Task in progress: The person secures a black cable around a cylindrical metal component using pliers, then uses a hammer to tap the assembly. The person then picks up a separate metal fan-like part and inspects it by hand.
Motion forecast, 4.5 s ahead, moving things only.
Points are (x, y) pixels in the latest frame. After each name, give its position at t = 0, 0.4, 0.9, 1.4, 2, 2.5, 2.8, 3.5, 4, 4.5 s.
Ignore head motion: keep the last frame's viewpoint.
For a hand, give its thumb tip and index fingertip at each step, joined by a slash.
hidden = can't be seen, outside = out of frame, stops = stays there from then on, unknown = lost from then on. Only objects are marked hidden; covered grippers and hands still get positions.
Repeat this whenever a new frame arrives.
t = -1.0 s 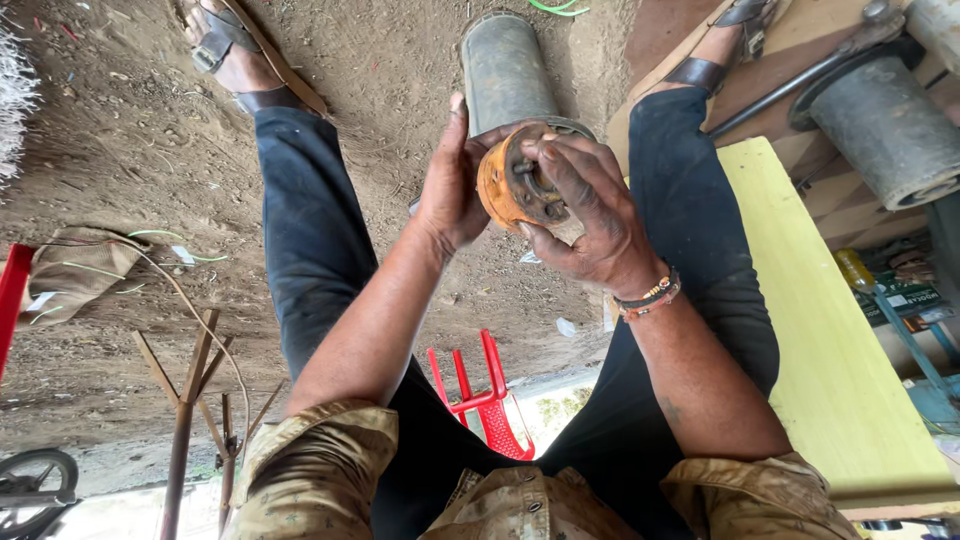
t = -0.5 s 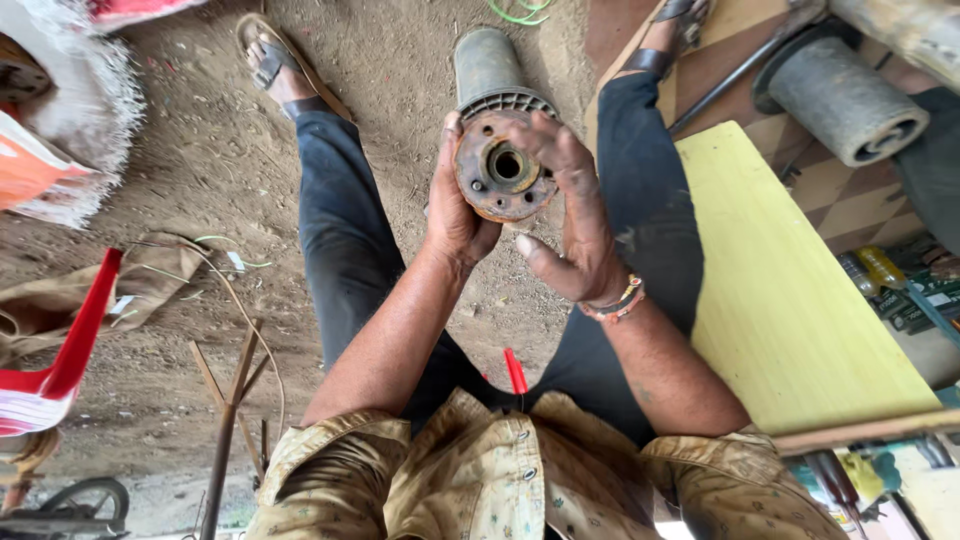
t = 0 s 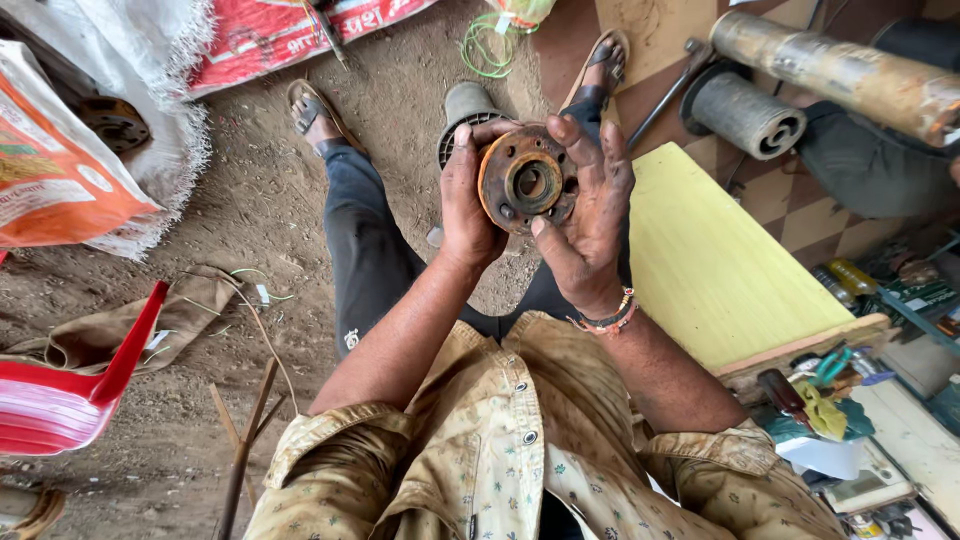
rusty orange cylindrical metal housing: (525, 180) (546, 215) (553, 246) (556, 293) (539, 309) (506, 310) (496, 317) (349, 216) (294, 224) (280, 199)
left hand: (457, 135)/(511, 130) (462, 158)/(529, 152) (464, 186)/(523, 167) (480, 203)/(557, 209) (473, 221)/(550, 227) (450, 225)/(500, 217) (438, 229)/(486, 218) (248, 182)/(325, 162) (197, 218)/(253, 179) (191, 210)/(242, 156)
right hand: (539, 220)/(613, 131) (556, 271)/(648, 160) (561, 311)/(654, 209) (626, 303)/(725, 182) (635, 269)/(672, 208) (585, 306)/(582, 294) (589, 294)/(578, 291) (539, 299)/(648, 188) unknown

